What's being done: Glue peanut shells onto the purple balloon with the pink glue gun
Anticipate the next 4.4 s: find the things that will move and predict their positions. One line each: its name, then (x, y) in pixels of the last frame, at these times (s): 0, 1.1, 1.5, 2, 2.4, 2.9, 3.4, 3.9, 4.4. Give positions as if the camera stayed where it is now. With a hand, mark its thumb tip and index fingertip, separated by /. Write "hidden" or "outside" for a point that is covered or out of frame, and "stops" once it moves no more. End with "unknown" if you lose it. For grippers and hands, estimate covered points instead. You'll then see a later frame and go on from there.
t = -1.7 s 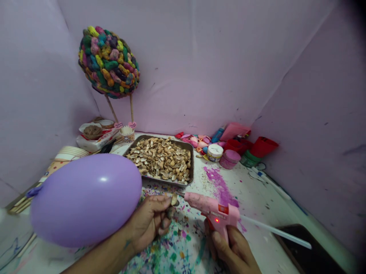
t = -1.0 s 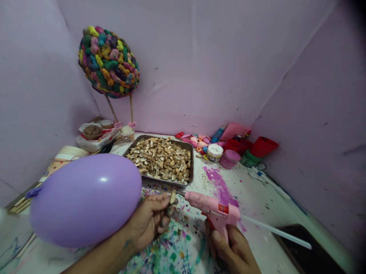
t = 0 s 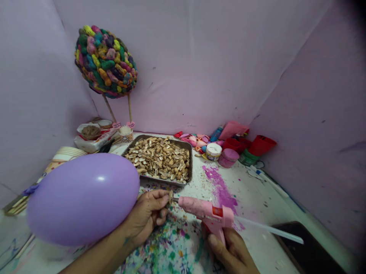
pink glue gun: (210, 213) (211, 214) (211, 214) (211, 214) (212, 213) (211, 213) (216, 203) (205, 163) (205, 166)
peanut shell: (171, 197) (168, 195) (168, 195) (168, 194) (168, 193) (168, 195) (169, 198) (181, 240) outside
left hand: (171, 198)/(168, 200) (168, 195)/(166, 193) (169, 194)/(167, 192) (169, 193)/(166, 191) (168, 193)/(166, 190) (169, 194)/(167, 192) (169, 197)/(167, 196) (180, 236)/(180, 233) outside
right hand: (210, 235)/(203, 224) (212, 234)/(202, 230) (212, 236)/(204, 231) (211, 235)/(204, 235) (211, 236)/(206, 236) (211, 234)/(206, 234) (216, 220)/(207, 223) (203, 163)/(199, 169) (184, 178)/(181, 183)

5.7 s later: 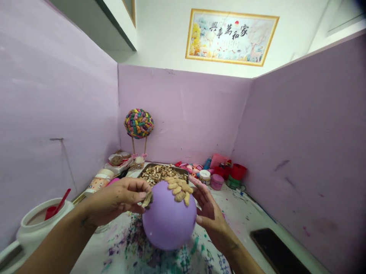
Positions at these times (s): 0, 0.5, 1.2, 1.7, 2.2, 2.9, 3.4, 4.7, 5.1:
purple balloon: (170, 215) (172, 218) (172, 216) (170, 215) (169, 218) (166, 227) (169, 233) (169, 236) (169, 237)
peanut shell: (147, 200) (151, 222) (159, 209) (161, 205) (157, 206) (159, 214) (165, 208) hidden hidden
left hand: (148, 197)/(152, 198) (153, 219)/(156, 221) (158, 209)/(161, 211) (163, 203)/(165, 206) (159, 205)/(160, 207) (159, 217)/(160, 221) (163, 211)/(165, 212) (163, 222)/(170, 229) (165, 220)/(172, 231)
right hand: (200, 218)/(196, 183) (188, 233)/(193, 190) (191, 216)/(190, 195) (192, 210)/(189, 196) (188, 221)/(190, 196) (184, 239)/(183, 200) (188, 231)/(190, 202) (177, 250)/(179, 207) (178, 249)/(180, 207)

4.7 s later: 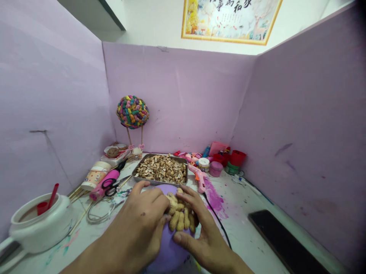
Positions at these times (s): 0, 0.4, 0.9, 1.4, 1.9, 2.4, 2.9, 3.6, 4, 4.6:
left hand: (160, 213)/(168, 219) (162, 211)/(170, 221) (160, 216)/(168, 222) (159, 205)/(170, 208) (162, 210)/(175, 216) (165, 210)/(174, 220) (163, 211)/(173, 221) (162, 212)/(180, 214) (165, 214)/(177, 216) (165, 212)/(180, 214)
right hand: (176, 239)/(178, 196) (177, 239)/(178, 196) (175, 238)/(178, 198) (178, 228)/(181, 195) (178, 231)/(181, 196) stops

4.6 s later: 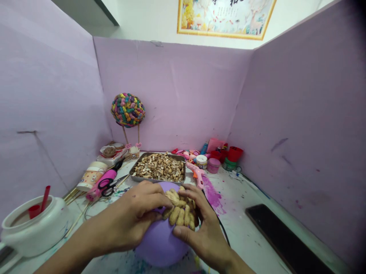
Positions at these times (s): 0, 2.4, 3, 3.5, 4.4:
purple balloon: (163, 224) (121, 190) (117, 177) stops
left hand: (161, 211)/(176, 212) (177, 207)/(180, 201) (161, 201)/(166, 188) (158, 199)/(160, 183) (156, 195)/(156, 181)
right hand: (173, 230)/(179, 195) (146, 181)/(145, 169) (181, 164)/(174, 164) (170, 174)/(169, 176) (155, 172)/(151, 169)

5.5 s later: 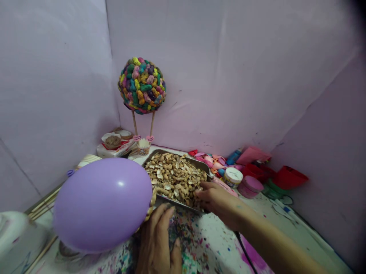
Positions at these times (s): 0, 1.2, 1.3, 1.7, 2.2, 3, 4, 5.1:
peanut shell: hidden hidden hidden hidden hidden (201, 236) (221, 223) (218, 221)
left hand: (168, 236)/(171, 209) (168, 236)/(172, 211) (168, 236)/(173, 211) (168, 235)/(174, 210) (168, 240)/(176, 213) (191, 232)/(190, 224) (192, 252)/(194, 238) outside
right hand: (196, 192)/(193, 189) (180, 169)/(174, 155) (190, 172)/(182, 163) (212, 181)/(205, 177) (182, 180)/(185, 178) (207, 234)/(206, 234) (227, 230)/(226, 228) (216, 229)/(214, 235)

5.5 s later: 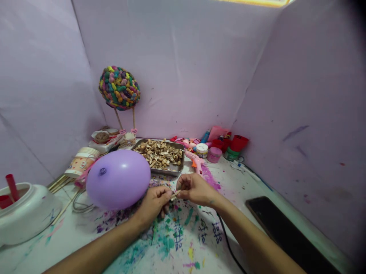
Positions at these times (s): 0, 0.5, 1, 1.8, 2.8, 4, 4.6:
pink glue gun: (196, 162) (196, 162) (193, 163) (186, 166) (201, 190) stops
peanut shell: (174, 196) (173, 188) (164, 177) (172, 194) (169, 187) (170, 190) (171, 189)
left hand: (172, 189)/(171, 198) (174, 189)/(172, 194) (164, 180)/(164, 185) (173, 193)/(169, 199) (169, 191)/(163, 194) (170, 193)/(164, 197) (171, 193)/(164, 197)
right hand: (179, 196)/(177, 192) (186, 180)/(186, 178) unknown

